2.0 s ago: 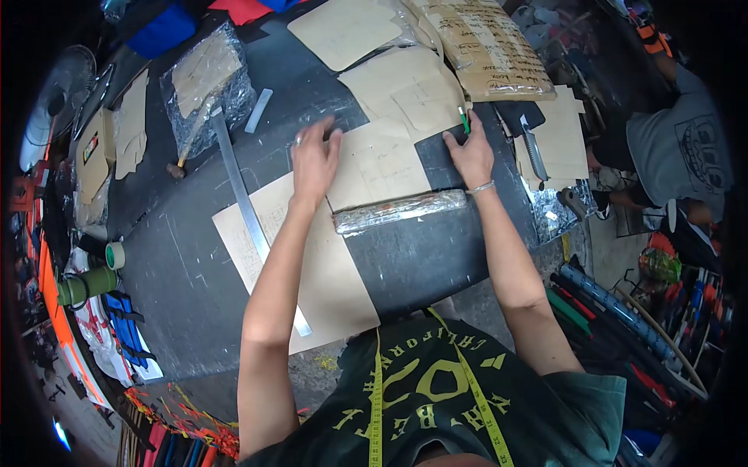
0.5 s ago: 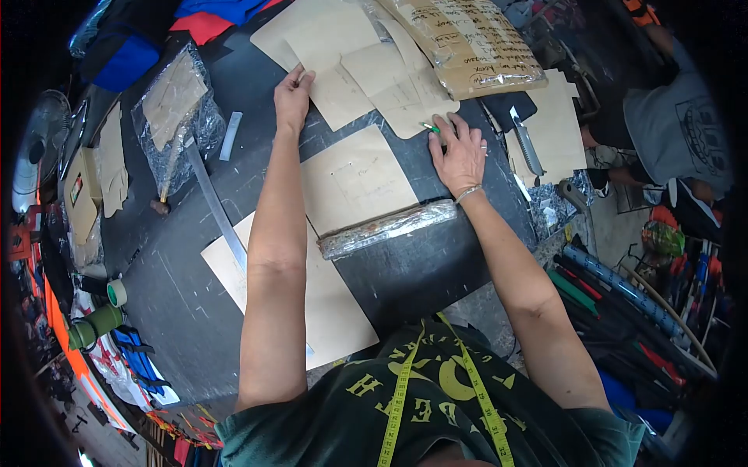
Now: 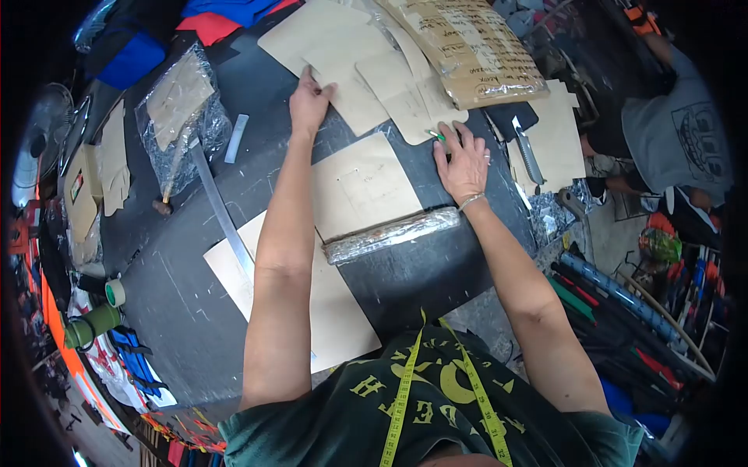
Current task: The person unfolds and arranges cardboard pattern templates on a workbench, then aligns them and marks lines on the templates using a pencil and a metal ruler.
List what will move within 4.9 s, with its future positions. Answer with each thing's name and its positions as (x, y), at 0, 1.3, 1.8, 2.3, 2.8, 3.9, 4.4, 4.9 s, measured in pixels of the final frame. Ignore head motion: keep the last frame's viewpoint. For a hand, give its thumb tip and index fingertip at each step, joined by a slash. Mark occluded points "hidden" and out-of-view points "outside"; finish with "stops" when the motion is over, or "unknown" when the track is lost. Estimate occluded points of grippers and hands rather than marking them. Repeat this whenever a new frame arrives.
green pencil: (438, 137) (437, 135) (438, 135) (438, 135) (438, 133) (288, 342) (285, 345) (286, 338)
folded cardboard template with rounded corners: (292, 37) (294, 29) (266, 50) (192, 162) (242, 394) (288, 444) (290, 443) (297, 436)
rectangular cardboard template: (348, 76) (337, 101) stops
left hand: (332, 85)/(304, 69) (288, 56)/(290, 58) (252, 62)/(244, 64) (159, 140)/(150, 133) (240, 412)/(235, 398) (285, 447)/(282, 438) (289, 442)/(287, 435) (293, 433)/(291, 427)
right hand: (438, 146)/(443, 126) (437, 146)/(442, 125) (437, 146)/(442, 123) (435, 144)/(441, 124) (437, 143)/(443, 121) (288, 359)/(297, 334) (287, 361)/(289, 338) (288, 351)/(291, 332)

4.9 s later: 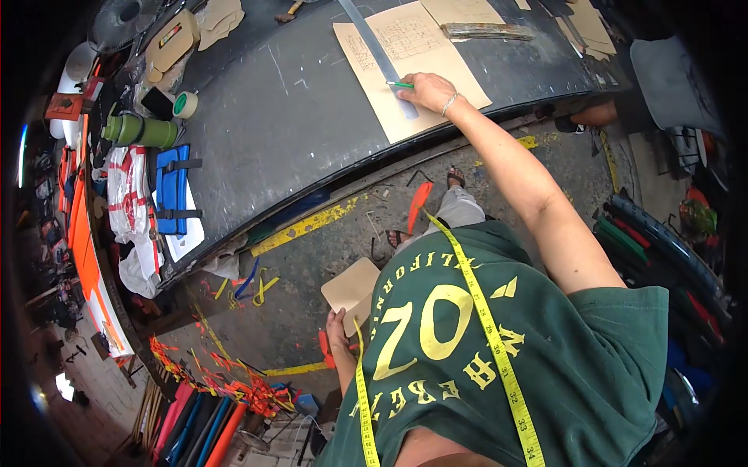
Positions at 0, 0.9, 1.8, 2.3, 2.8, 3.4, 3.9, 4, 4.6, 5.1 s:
green pencil: (401, 84) (408, 71) (403, 64) (337, 184) (256, 168) (220, 210) (206, 235) (204, 238) (204, 248) (196, 259)
folded cardboard template with rounded corners: (353, 294) (442, 283) (383, 287) (288, 253) (237, 219) (175, 225) (179, 233) stops
left hand: (343, 308)/(341, 303) (442, 301)/(436, 300) (381, 316)/(371, 319) (253, 263)/(238, 258) (217, 229)/(213, 215) (170, 245)/(164, 221) (172, 246)/(165, 226) stops
right hand: (401, 96)/(405, 85) (415, 73)/(400, 65) (408, 70)/(395, 63) (342, 213)/(328, 191) (254, 190)/(252, 179) (211, 209)/(216, 217) (199, 237)/(204, 233) (198, 239)/(201, 235) (198, 248)/(200, 244) (193, 253)/(187, 245)

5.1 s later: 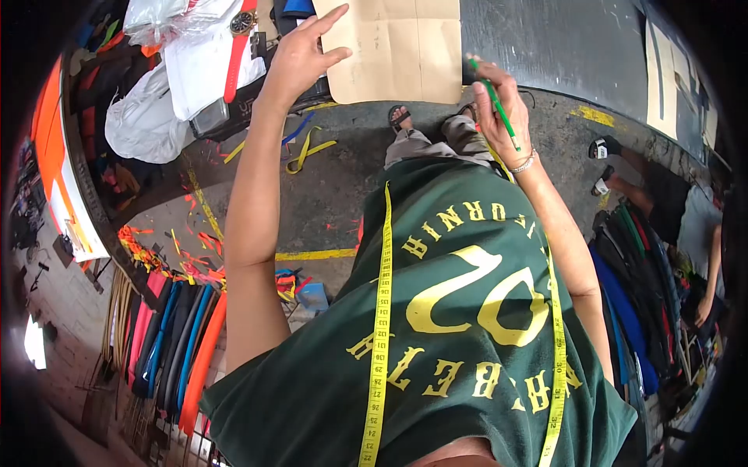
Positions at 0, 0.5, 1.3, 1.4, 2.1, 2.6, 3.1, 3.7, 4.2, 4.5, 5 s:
green pencil: (496, 103) (457, 107) (501, 100) (496, 98) (577, 106) (593, 123) (589, 114) (589, 101) (638, 122) (642, 143) (640, 140)
folded cardboard template with rounded corners: (395, 35) (388, 37) (388, 45) (387, 45) (455, 40) (510, 55) (513, 58) (510, 57) (585, 76) (584, 76) (589, 81)
left hand: (344, 52)/(341, 4) (339, 52)/(328, 11) (413, 100)/(440, 62) (410, 99)/(442, 63) (469, 86)/(510, 69) (527, 99)/(549, 80) (522, 92)/(548, 78) (522, 90)/(525, 69) (597, 111)/(591, 96) (593, 110)/(590, 95) (597, 110)/(598, 93)
right hand: (477, 86)/(480, 68) (443, 104)/(434, 79) (475, 87)/(479, 79) (472, 88)/(478, 80) (559, 86)/(552, 75) (582, 106)/(579, 98) (576, 102)/(580, 101) (579, 106)/(579, 105) (626, 121)/(618, 118) (643, 135)/(628, 129) (633, 125)/(633, 123)

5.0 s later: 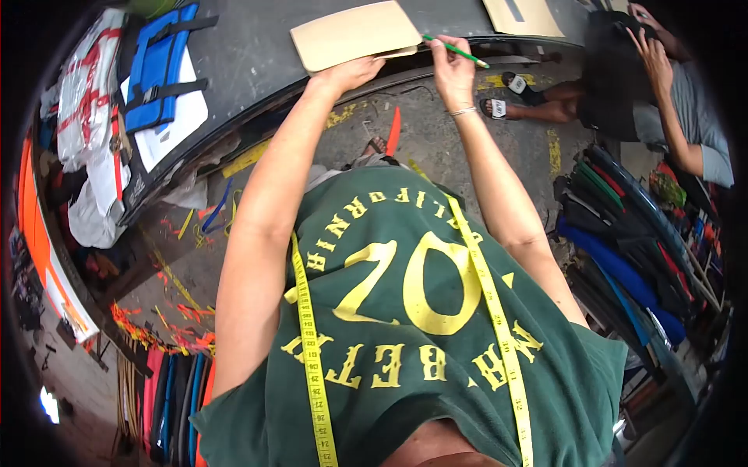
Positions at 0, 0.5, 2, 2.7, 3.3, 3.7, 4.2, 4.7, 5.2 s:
green pencil: (457, 51) (449, 50) (504, 20) (500, 15) (531, 10) (514, 7) (539, 2) outside outside
folded cardboard template with rounded corners: (355, 36) (362, 31) outside outside outside outside outside outside outside
long metal ruler: (513, 9) (513, 9) (513, 9) (513, 9) (513, 9) (513, 9) outside outside outside
left hand: (383, 57)/(380, 40) (375, 38)/(376, 5) (440, 8)/outside (473, 10)/outside (485, 16)/outside (486, 16)/outside (487, 15)/outside outside outside
right hand: (432, 41)/(436, 40) (429, 42)/(433, 41) (489, 22)/(494, 22) (499, 20)/(499, 14) (526, 5)/(517, 7) (508, 5)/outside outside/(525, 5) (511, 7)/outside outside

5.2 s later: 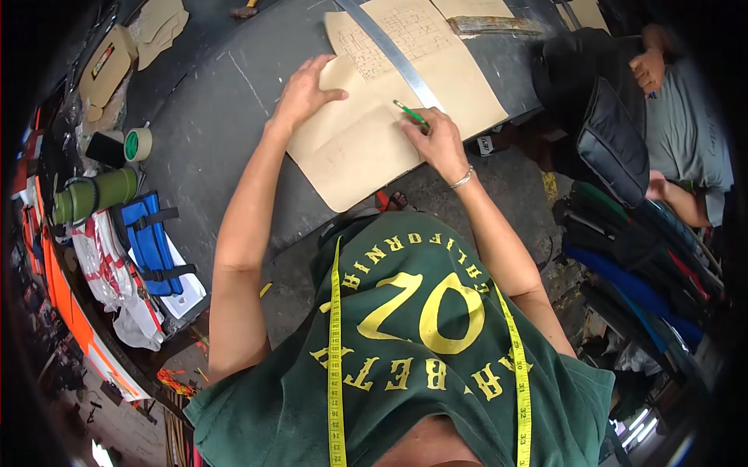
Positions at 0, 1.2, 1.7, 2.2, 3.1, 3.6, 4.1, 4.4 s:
green pencil: (411, 113) (323, 23) (307, 11) (307, 10) (307, 9) (302, 14) (301, 15) (291, 11)
folded cardboard template with rounded corners: (351, 134) (283, 38) (268, 31) (268, 26) (267, 18) (259, 12) (255, 8) (253, 7)
left hand: (345, 94)/(336, 57) outside outside unknown
right hand: (404, 126)/(413, 110) (331, 35)/(324, 18) (318, 19)/(307, 7) unknown

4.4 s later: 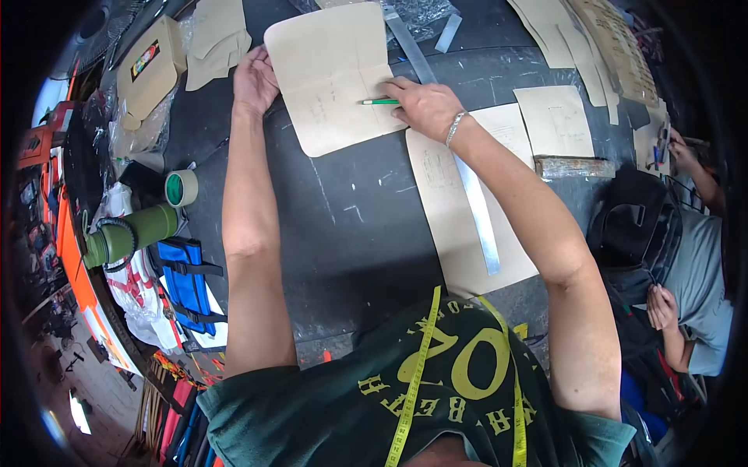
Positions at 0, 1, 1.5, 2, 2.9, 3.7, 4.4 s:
green pencil: (379, 102) (365, 91) (362, 92) (384, 91) (403, 104) stops
folded cardboard template with rounded corners: (334, 77) (345, 97) (337, 87) (343, 93) (341, 89) stops
wooden-handled hammer: hidden (301, 52) (233, 167) (245, 191) stops
left hand: (271, 49)/(286, 42) (284, 88)/(274, 89) (285, 205)/(265, 194) (343, 114)/(308, 89) (339, 108)/(298, 89) stops
right hand: (400, 110)/(390, 93) (399, 108)/(356, 72) (399, 108)/(353, 74) (391, 105)/(379, 82) (415, 137)/(399, 98) stops

